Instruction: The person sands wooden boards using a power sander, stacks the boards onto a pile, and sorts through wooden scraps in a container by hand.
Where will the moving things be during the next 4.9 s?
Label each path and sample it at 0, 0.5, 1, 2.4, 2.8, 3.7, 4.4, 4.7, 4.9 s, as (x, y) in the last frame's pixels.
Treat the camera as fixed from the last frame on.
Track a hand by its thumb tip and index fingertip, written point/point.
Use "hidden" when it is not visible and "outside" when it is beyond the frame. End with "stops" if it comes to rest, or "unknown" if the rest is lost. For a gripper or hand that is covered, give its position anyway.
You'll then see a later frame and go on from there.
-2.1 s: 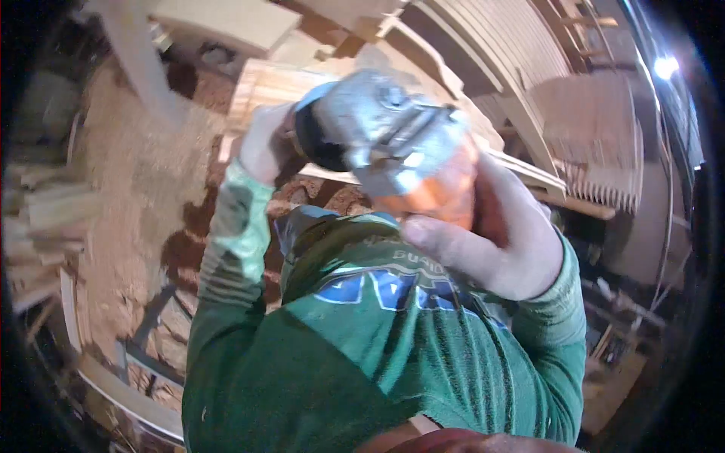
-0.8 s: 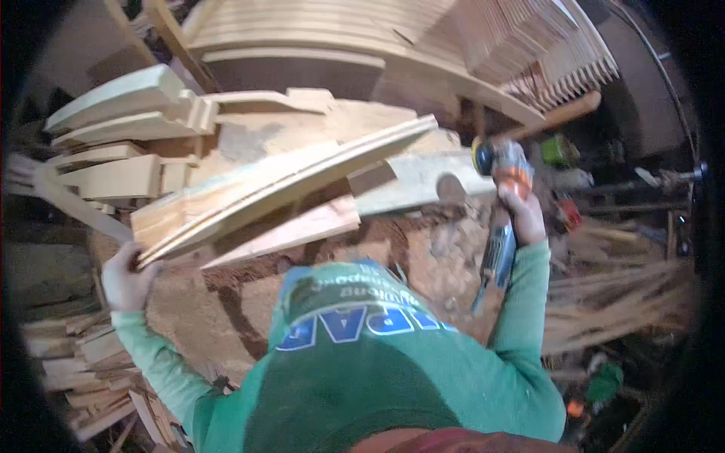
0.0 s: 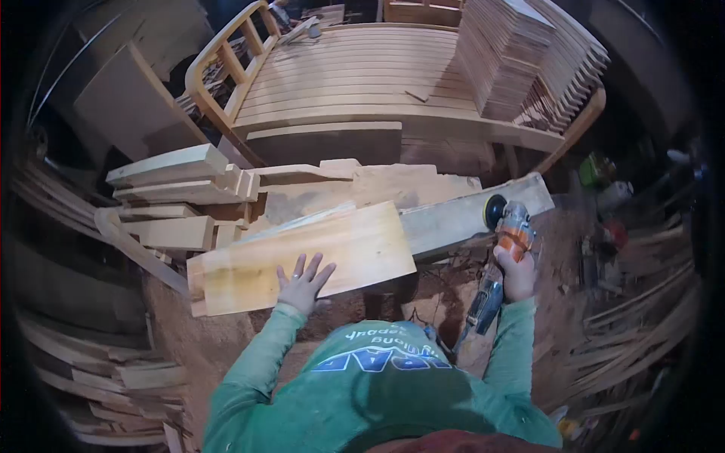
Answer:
orange and black power sander: (510, 249) (453, 285) (489, 222) (524, 216) (563, 241) stops
wide pale wooden board: (304, 260) (325, 261) (325, 261) (325, 261) (325, 261) (341, 243) (515, 257) (567, 299) (589, 299)
left hand: (326, 298)/(336, 268) (410, 319)/(411, 324) (470, 270)/(459, 259) (406, 260)/(408, 237) (365, 239)/(354, 216) (323, 273)/(340, 276) (498, 343)/(503, 325) (557, 350)/(559, 339) (582, 363)/(585, 352)
right hand: (497, 251)/(501, 241) (449, 263)/(449, 262) (485, 227)/(474, 226) (448, 226)/(444, 246) (415, 251)/(419, 275) (397, 254)/(411, 255) (555, 327)/(539, 326) (562, 378)/(553, 371) (560, 394)/(554, 385)

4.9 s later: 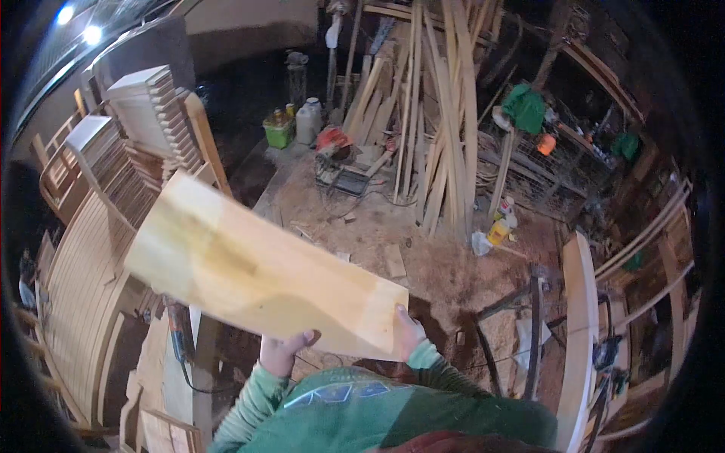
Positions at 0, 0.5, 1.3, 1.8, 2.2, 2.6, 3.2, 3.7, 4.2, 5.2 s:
orange and black power sander: (177, 323) (177, 323) hidden hidden hidden (181, 328) (184, 332) (185, 334) (182, 331) (185, 337)
wide pale wooden board: (266, 277) (320, 254) (157, 106) (106, 128) (93, 136) (87, 138) (80, 140) (76, 135) (74, 135) (82, 130)
left hand: (307, 335)/(305, 319) (309, 276)/(312, 256) (146, 144)/(142, 134) (111, 164)/(104, 165) (117, 215)/(98, 213) (166, 273)/(145, 280) (170, 280)/(147, 290) (174, 284)/(151, 294) (171, 282)/(147, 291) (174, 290)/(148, 295)
right hand: (398, 310)/(387, 311) (430, 314)/(414, 300) (208, 116)/(201, 122) (134, 121)/(134, 122) (111, 124)/(109, 141) (146, 193)/(150, 194) (96, 149)/(90, 138) (88, 144)/(85, 135) (87, 143)/(84, 135) (294, 245)/(299, 248)

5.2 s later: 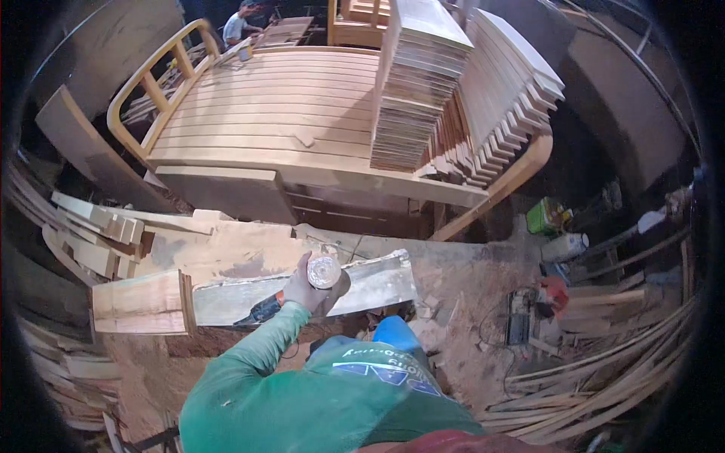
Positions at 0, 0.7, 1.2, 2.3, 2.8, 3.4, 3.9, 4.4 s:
orange and black power sander: (289, 294) (317, 282) hidden hidden hidden hidden hidden hidden
left hand: (330, 287)/(305, 253) (382, 299)/(384, 272) (419, 383)/(426, 370) outside outside outside outside outside
right hand: (437, 365)/(436, 365) (459, 442)/(457, 443) outside outside outside outside outside outside

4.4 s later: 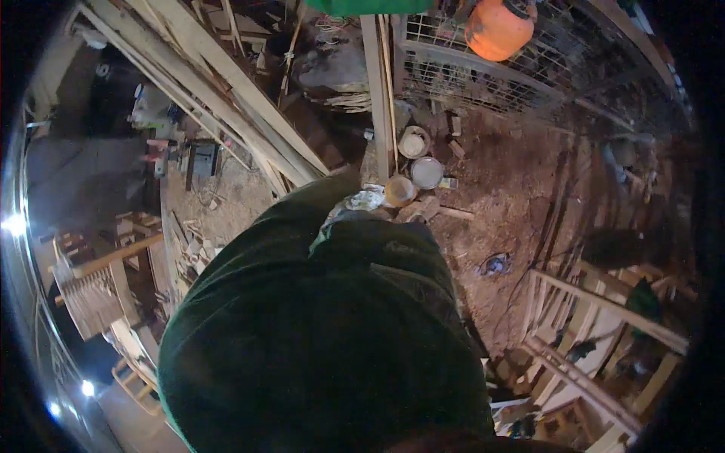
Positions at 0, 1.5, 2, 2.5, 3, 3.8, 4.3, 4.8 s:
round container of scraps: (321, 174) (321, 174) (281, 47) (282, 46) (309, 52) (359, 66) (370, 65) (387, 60)
left hand: (364, 183)/(364, 179) (284, 53)/(278, 59) (281, 48)/(275, 53) (279, 45)/(273, 47) (303, 67)/(300, 68) (340, 122)/(341, 111) (328, 125)/(325, 113) (334, 124)/(340, 108)
right hand: (449, 294)/(446, 295) (464, 175)/(465, 182) (460, 177)/(461, 185) (466, 165)/(467, 172) (431, 115)/(430, 107) (299, 138)/(289, 130) (308, 90)/(295, 84) (295, 59)/(290, 54)

